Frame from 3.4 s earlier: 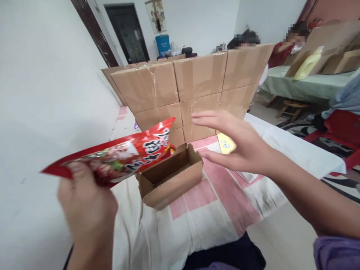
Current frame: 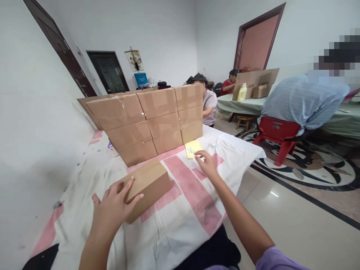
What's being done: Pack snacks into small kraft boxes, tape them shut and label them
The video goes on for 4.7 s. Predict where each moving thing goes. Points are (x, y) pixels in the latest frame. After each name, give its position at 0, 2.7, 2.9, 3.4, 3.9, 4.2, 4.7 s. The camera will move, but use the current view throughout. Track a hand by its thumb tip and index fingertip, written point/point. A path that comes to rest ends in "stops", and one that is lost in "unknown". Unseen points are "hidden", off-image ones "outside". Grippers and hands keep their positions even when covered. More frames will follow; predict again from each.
strip of clear tape: hidden hidden hidden hidden (166, 167) (148, 170) (146, 169)
right hand: (194, 158)/(191, 157) (212, 170)/(213, 166) (212, 170)/(213, 166) (211, 171)/(212, 166) (166, 172)/(165, 162) (150, 169)/(147, 157) (149, 166)/(148, 156)

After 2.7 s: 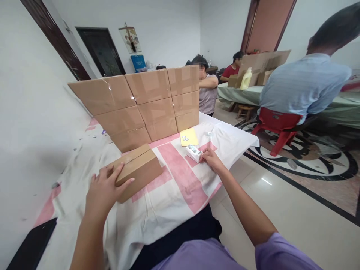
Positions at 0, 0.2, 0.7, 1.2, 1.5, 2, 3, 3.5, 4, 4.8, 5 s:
small kraft box: hidden (135, 172) (134, 172) (138, 168) (136, 173) (131, 169) (138, 158) (131, 163) (130, 157) (132, 159) (133, 160)
strip of clear tape: hidden hidden hidden (152, 152) (135, 155) (134, 153) (139, 152) (141, 151) (136, 147) (141, 150) (143, 150)
right hand: (202, 156)/(204, 152) (202, 156)/(204, 152) (201, 157)/(203, 152) (152, 156)/(152, 146) (138, 153)/(136, 141) (138, 150)/(137, 141) (137, 155)/(131, 140) (144, 148)/(136, 138) (140, 148)/(134, 131) (150, 148)/(143, 131) (150, 149)/(144, 132)

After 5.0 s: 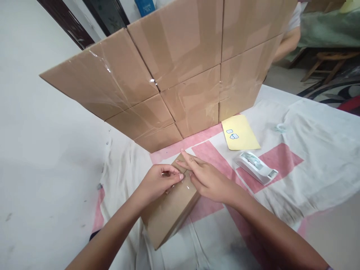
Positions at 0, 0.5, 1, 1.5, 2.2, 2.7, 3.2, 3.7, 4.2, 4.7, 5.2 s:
small kraft box: (170, 202) (171, 202) (175, 197) (172, 198) (174, 193) (173, 193) (173, 192) (186, 192) stops
small kraft box: (115, 135) (115, 135) (115, 135) (115, 135) (115, 135) (115, 135) (115, 135) (115, 135) (115, 135) (115, 135) (106, 130)
strip of clear tape: (183, 181) (182, 178) (182, 180) hidden hidden hidden hidden (176, 185) (176, 185) (176, 185) hidden
left hand: (185, 175)/(179, 181) (183, 175)/(174, 171) (175, 178)/(169, 173) (188, 202)/(183, 175) (188, 204)/(182, 176) unknown
right hand: (192, 176)/(180, 150) (193, 176)/(182, 152) (193, 175)/(185, 152) (213, 162)/(205, 150) (238, 137)/(230, 135) (237, 136)/(234, 136) (234, 136)/(234, 137) (216, 134)/(214, 131) (190, 143)/(189, 140) (171, 144)/(171, 146) (108, 138)/(103, 132)

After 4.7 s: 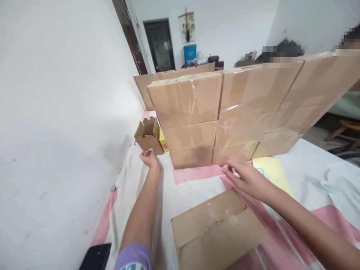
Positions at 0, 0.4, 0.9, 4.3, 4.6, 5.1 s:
small blue-edged label: (150, 150) (149, 149) (150, 149) hidden (220, 191) (280, 164)
left hand: (148, 147)/(146, 147) (152, 149)/(147, 148) (152, 148)/(149, 147) (171, 150)/(169, 147) (201, 179)/(201, 183) (190, 219)/(186, 202)
right hand: (222, 170)/(218, 171) (146, 143)/(143, 136) (148, 142)/(147, 140) (156, 157)/(148, 152) (207, 188)/(208, 186) (284, 169)/(273, 166)

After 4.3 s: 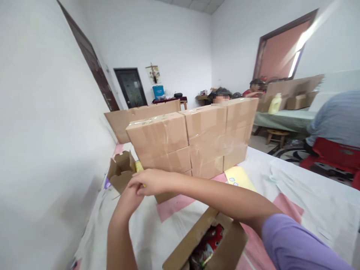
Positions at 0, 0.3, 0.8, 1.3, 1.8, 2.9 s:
small kraft box: (208, 246) (208, 246) (208, 246) outside (203, 264) (201, 251)
small blue-edged label: hidden (201, 206) (241, 171) (262, 184) (303, 208) hidden
left hand: (153, 182)/(150, 180) (185, 202)/(186, 207) (183, 251)/(175, 234) outside/(184, 256) (188, 243)/(187, 231) (226, 262)/(221, 233)
right hand: (138, 193)/(129, 191) (191, 209)/(192, 207) (244, 174)/(238, 173) (247, 189)/(238, 187) (231, 225)/(223, 210) (232, 223)/(226, 209)

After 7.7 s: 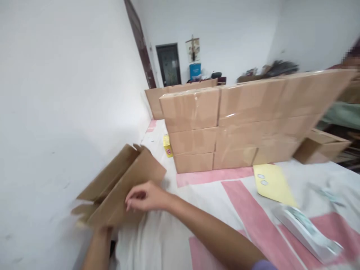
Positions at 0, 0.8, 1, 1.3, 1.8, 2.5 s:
small kraft box: hidden (239, 259) outside hidden hidden hidden
purple soft packet: hidden hidden (184, 183) (182, 186) (230, 232) (220, 225)
right hand: (130, 203)/(128, 204) outside outside outside outside/(261, 251) (239, 240)/(209, 206)

